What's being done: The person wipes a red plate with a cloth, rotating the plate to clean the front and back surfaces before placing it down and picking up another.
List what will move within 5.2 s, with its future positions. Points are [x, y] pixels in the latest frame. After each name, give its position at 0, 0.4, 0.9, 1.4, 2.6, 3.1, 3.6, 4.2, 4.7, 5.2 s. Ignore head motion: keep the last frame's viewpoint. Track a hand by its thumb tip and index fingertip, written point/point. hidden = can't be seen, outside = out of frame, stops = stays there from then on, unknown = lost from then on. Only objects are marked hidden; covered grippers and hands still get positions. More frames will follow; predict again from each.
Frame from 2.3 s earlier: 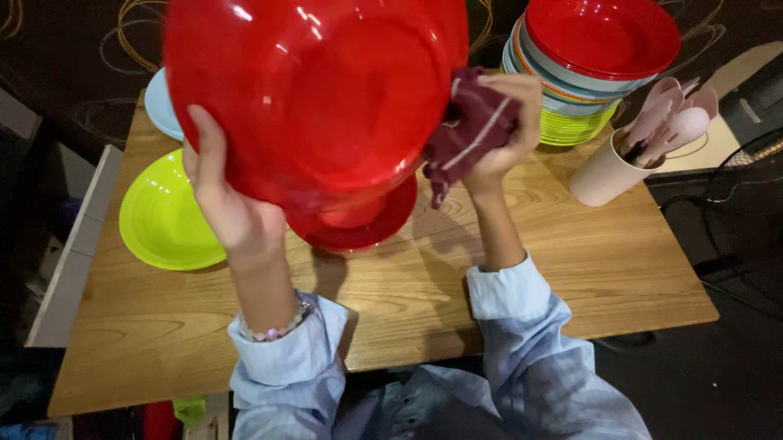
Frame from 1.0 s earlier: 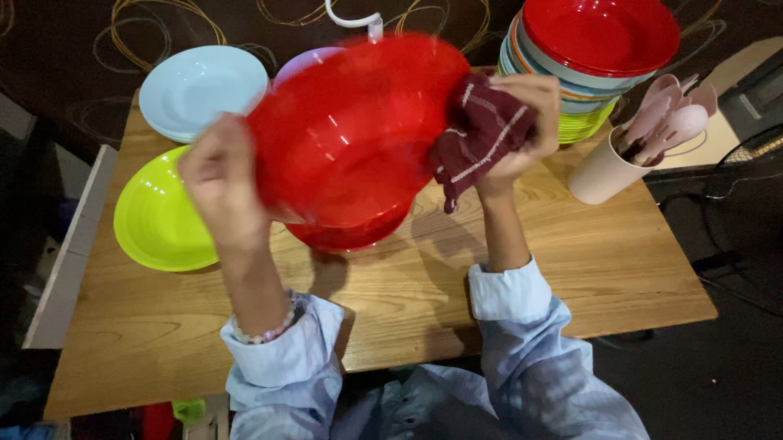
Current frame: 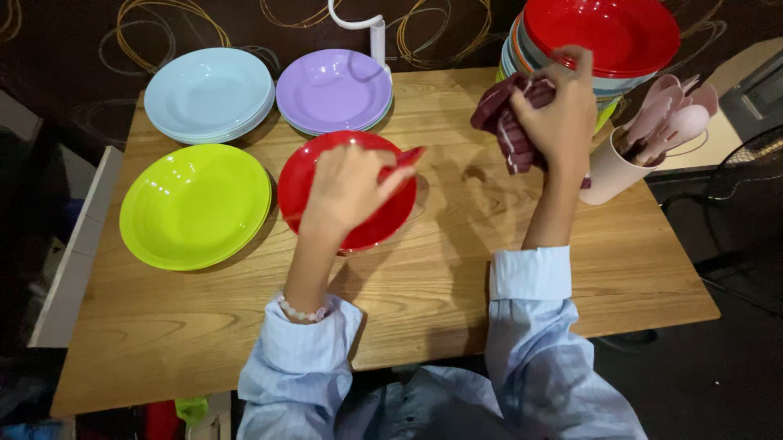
red plastic plate: [365, 178] [365, 200] [345, 186] stops
red plastic plate: [602, 28] [603, 33] [598, 35] [597, 27] [352, 179] [334, 192] [337, 167] [364, 165] [413, 113] [371, 151]
maroon checked cloth: [514, 120] [521, 118] [533, 107] [580, 85] [513, 147] [412, 193] [442, 214] [493, 150] [534, 138] [453, 177]
left hand: [408, 173]/[385, 172] [424, 237]/[407, 207] [412, 240]/[398, 209] [418, 211]/[398, 185] [407, 151]/[360, 166] [380, 174]/[359, 176] [344, 196]/[333, 226] [170, 174]/[233, 191] [243, 116]/[273, 112] [390, 153]/[384, 167]
right hand: [516, 93]/[535, 83] [528, 95]/[543, 88] [552, 83]/[566, 69] [598, 68]/[612, 46] [452, 145]/[470, 91] [398, 170]/[415, 145] [446, 186]/[442, 167] [417, 142]/[407, 128] [495, 109]/[479, 100] [434, 156]/[448, 140]

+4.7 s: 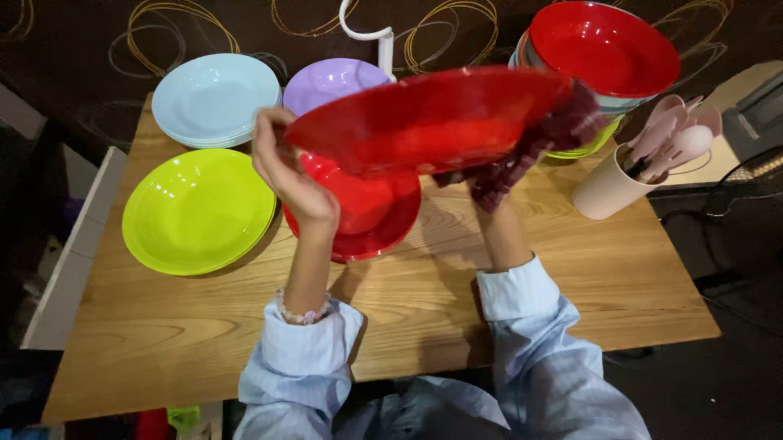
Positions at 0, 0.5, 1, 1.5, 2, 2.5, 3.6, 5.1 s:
red plastic plate: [426, 122] [402, 162] [399, 171] [384, 137] [419, 89] [417, 137] [441, 228] [419, 254]
maroon checked cloth: [538, 147] [459, 184] [500, 149] [487, 155] [446, 182] [516, 167] [536, 127] [483, 117]
left hand: [254, 121]/[282, 118] [399, 159]/[391, 173] [266, 138]/[320, 182] [215, 142]/[255, 152] [316, 165]/[334, 141] [344, 171]/[343, 125] [347, 300]/[371, 278] [408, 209]/[371, 221]
right hand: [500, 118]/[484, 108] [442, 163]/[455, 148] [500, 113]/[493, 112] [410, 139]/[410, 135] [405, 155]/[405, 151] [527, 118]/[524, 112] [473, 175]/[480, 149] [484, 105]/[511, 62]

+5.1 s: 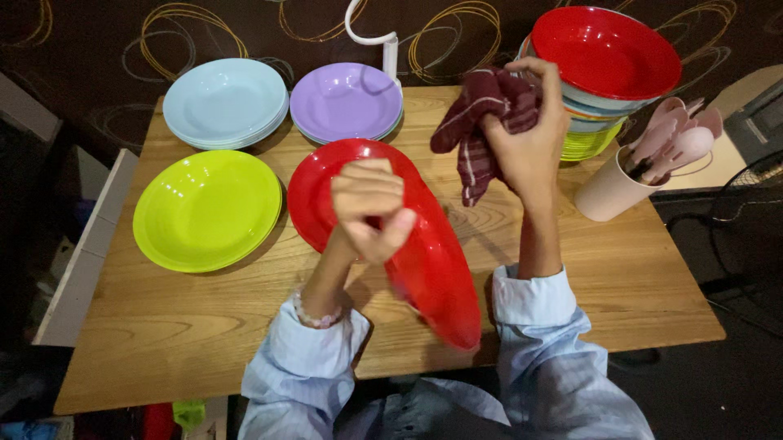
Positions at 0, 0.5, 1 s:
red plastic plate: [422, 254] [486, 255] [493, 262]
maroon checked cloth: [486, 122] [599, 169] [495, 172]
left hand: [411, 210]/[376, 222] [492, 273]/[469, 284] [495, 335]/[472, 311]
right hand: [487, 111]/[513, 69] [638, 176]/[592, 144] [535, 145]/[513, 142]

